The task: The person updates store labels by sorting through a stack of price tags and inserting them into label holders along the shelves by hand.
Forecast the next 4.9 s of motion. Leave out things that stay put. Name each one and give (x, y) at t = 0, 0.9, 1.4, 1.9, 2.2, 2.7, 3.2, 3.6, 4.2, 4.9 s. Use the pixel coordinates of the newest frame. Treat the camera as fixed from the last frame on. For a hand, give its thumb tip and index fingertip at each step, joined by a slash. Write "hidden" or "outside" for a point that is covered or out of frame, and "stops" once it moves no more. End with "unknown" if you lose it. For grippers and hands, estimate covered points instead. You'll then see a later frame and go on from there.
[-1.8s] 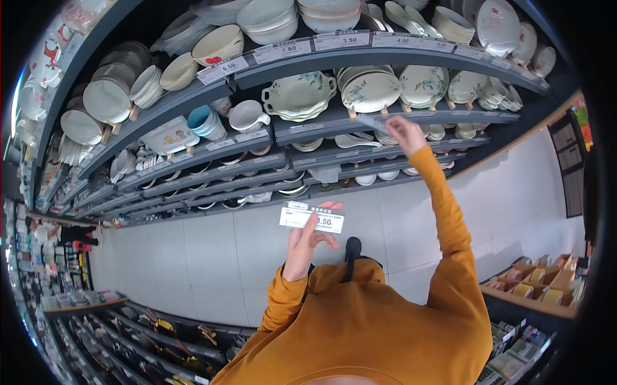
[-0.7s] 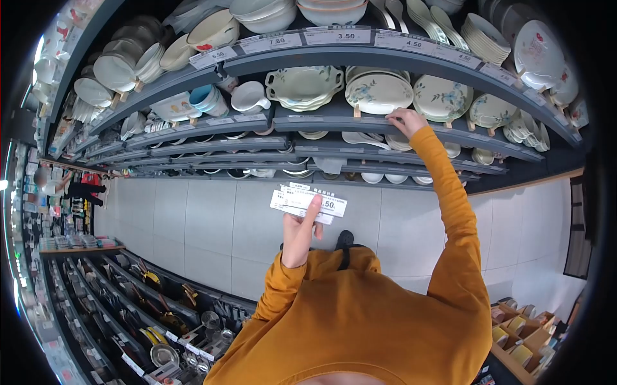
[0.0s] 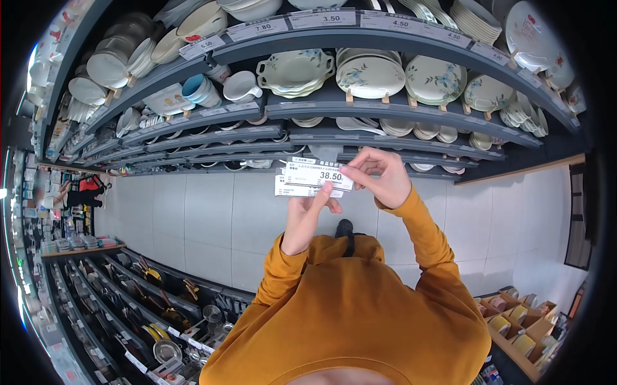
stack of white price tags: (308, 185) (306, 190) (301, 192) (244, 214) (182, 235) (125, 250) (100, 219) (89, 215) (79, 201) (77, 185)
38.50 price tag: (319, 175) (320, 177) (313, 181) (244, 202) (177, 229) (121, 241) (97, 210) (88, 208) (77, 196) (78, 178)
left hand: (327, 184)/(335, 182) (317, 187)/(330, 186) (312, 190)/(325, 190) (241, 211)/(263, 205) (178, 236)/(188, 228) (123, 250)/(128, 243) (98, 216)/(102, 211) (88, 212)/(91, 209) (78, 200)/(81, 198) (76, 184)/(78, 182)
right hand: (346, 173)/(350, 173) (356, 171)/(355, 169) (344, 183)/(345, 171) (266, 200)/(265, 189) (187, 229)/(191, 224) (126, 238)/(128, 235) (98, 207)/(100, 204) (89, 208)/(90, 206) (78, 197)/(80, 196) (79, 178)/(80, 177)

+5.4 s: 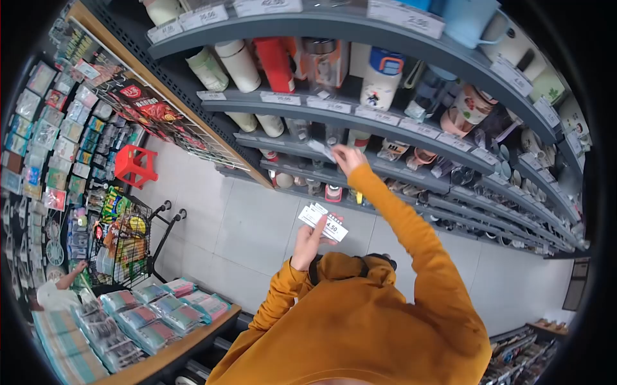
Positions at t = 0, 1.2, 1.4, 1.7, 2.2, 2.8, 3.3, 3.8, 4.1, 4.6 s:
stack of white price tags: (323, 222) (246, 196) (247, 193) (236, 181) (230, 178) (225, 182) (247, 184) (323, 197) (374, 209) (393, 219)
38.50 price tag: (322, 149) (295, 142) stops
4.50 price tag: (325, 224) (255, 200) (256, 197) (250, 182) (248, 179) (247, 172) (288, 156) (475, 42) (471, 27) (469, 28)
15.90 price tag: hidden hidden hidden hidden hidden (224, 185) (247, 185) (324, 198) (374, 210) (393, 220)
left hand: (323, 217)/(334, 216) (244, 192)/(256, 192) (246, 188)/(256, 189) (237, 174)/(245, 174) (234, 174)/(243, 171) (230, 175)/(237, 172) (240, 175)/(258, 168) (324, 189)/(340, 185) (379, 203)/(392, 191) (401, 216)/(408, 202)
right hand: (334, 154)/(334, 149) (303, 142)/(305, 141) (306, 144)/(307, 143) (272, 153)/(273, 166) (257, 181)/(264, 185) (251, 178)/(258, 167) (295, 165)/(299, 147) (505, 69)/(507, 62) (506, 41)/(503, 37) (506, 45)/(501, 40)

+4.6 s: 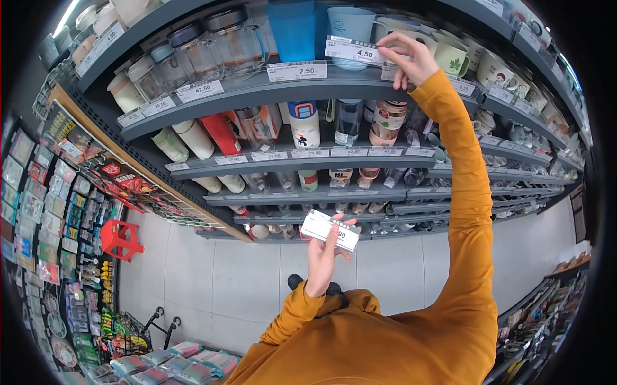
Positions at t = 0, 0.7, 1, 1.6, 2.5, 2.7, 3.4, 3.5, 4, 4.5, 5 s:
stack of white price tags: (331, 231) (328, 222) (319, 226) (327, 230) (341, 231) (328, 224) (354, 200) (367, 201) (389, 205) (382, 210) (331, 224)
4.50 price tag: (355, 51) (354, 69) stops
15.90 price tag: (331, 232) (330, 223) (325, 221) (338, 218) (370, 214) (366, 205) (400, 190) (400, 187) (394, 186) (395, 187) hidden
53.80 price tag: hidden hidden hidden hidden (340, 233) (330, 227) (352, 203) (364, 204) (383, 209) (377, 212) (336, 220)
left hand: (334, 227)/(341, 215) (335, 219)/(339, 207) (330, 220)/(336, 216) (338, 225)/(341, 220) (352, 228)/(353, 226) (339, 221)/(341, 221) (358, 198)/(362, 192) (372, 201)/(376, 197) (394, 204)/(396, 205) (387, 208)/(389, 209) (338, 221)/(340, 221)
right hand: (382, 52)/(379, 49) (390, 80)/(381, 63) (353, 225)/(352, 211) (363, 221)/(360, 210) (385, 222)/(384, 213) (380, 211)/(380, 202) (410, 195)/(411, 192) (413, 190)/(414, 188) (403, 186)/(402, 184) (406, 191)/(405, 187) (350, 221)/(352, 220)

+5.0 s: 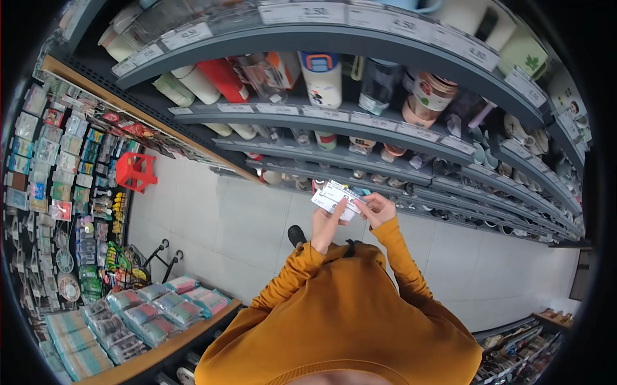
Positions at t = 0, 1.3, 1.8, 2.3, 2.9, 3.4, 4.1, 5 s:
stack of white price tags: (335, 202) (182, 156) (173, 150) (176, 155) (196, 177) (207, 184) (236, 189) (248, 182)
53.80 price tag: (343, 196) (202, 105) stops
87.80 price tag: hidden (179, 156) (171, 150) (175, 152) (195, 172) (210, 177) (323, 147) (322, 152)
left hand: (343, 201)/(346, 200) (179, 153)/(191, 146) (171, 149)/(181, 141) (171, 151)/(186, 147) (192, 173)/(205, 175) (206, 183)/(219, 182) (237, 189)/(248, 180) (251, 181)/(260, 171)
right hand: (356, 204)/(360, 203) (198, 104)/(203, 101) (180, 134)/(183, 130) (193, 154)/(197, 146) (209, 177)/(214, 168) (224, 187)/(229, 174) (337, 152)/(339, 149) (336, 153)/(336, 147)

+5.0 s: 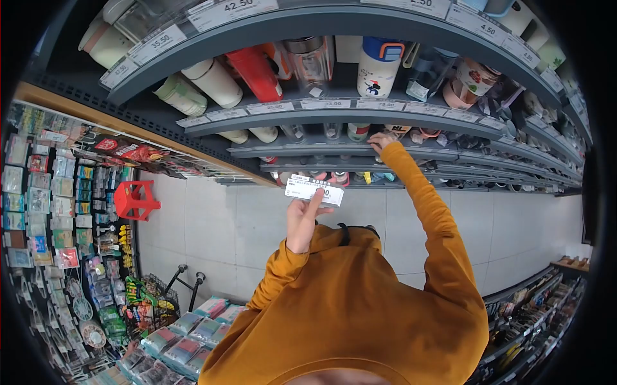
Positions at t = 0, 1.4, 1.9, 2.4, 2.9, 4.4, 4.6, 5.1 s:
stack of white price tags: (314, 192) (243, 201) (253, 201) (270, 205) (275, 216) (442, 309) (447, 312) (451, 313)
87.80 price tag: (357, 143) (316, 153) (316, 153) hidden hidden hidden hidden hidden
left hand: (320, 190)/(324, 177) (242, 203)/(256, 201) (252, 204)/(263, 200) (267, 215)/(277, 214) (270, 221)/(282, 217) (451, 309)/(457, 309) (455, 312)/(462, 310) (458, 313)/(464, 311)
right hand: (370, 142)/(369, 137) (270, 195)/(276, 195) (273, 209)/(278, 209) (288, 214)/(291, 214) (292, 224)/(295, 225) (465, 299)/(469, 284) (470, 302)/(474, 287) (475, 306)/(478, 291)

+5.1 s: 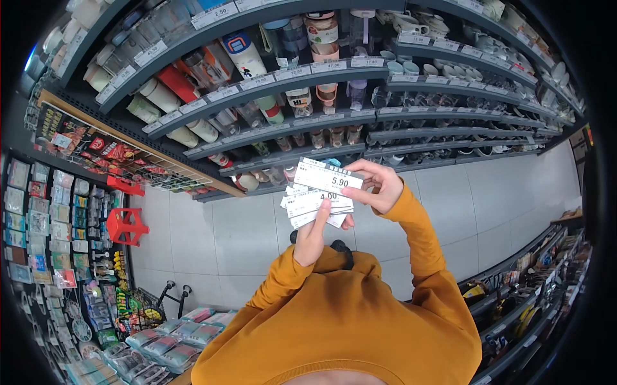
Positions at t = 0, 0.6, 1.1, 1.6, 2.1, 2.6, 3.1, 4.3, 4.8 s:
stack of white price tags: (318, 205) (302, 207) (298, 216) (297, 215) (311, 215) (367, 206) (436, 185) (538, 161) (557, 164)
left hand: (323, 201)/(345, 208) (307, 202)/(331, 202) (304, 213)/(328, 215) (305, 211)/(327, 211) (319, 213)/(339, 215) (371, 211)/(389, 218) (437, 189)/(441, 199) (541, 166)/(540, 164) (559, 168)/(558, 167)
right hand: (346, 191)/(343, 175) (328, 200)/(327, 188) (327, 212)/(315, 191) (334, 213)/(323, 185) (344, 214)/(335, 188) (395, 211)/(394, 196) (454, 195)/(453, 192) (547, 165)/(544, 168) (563, 168)/(560, 170)

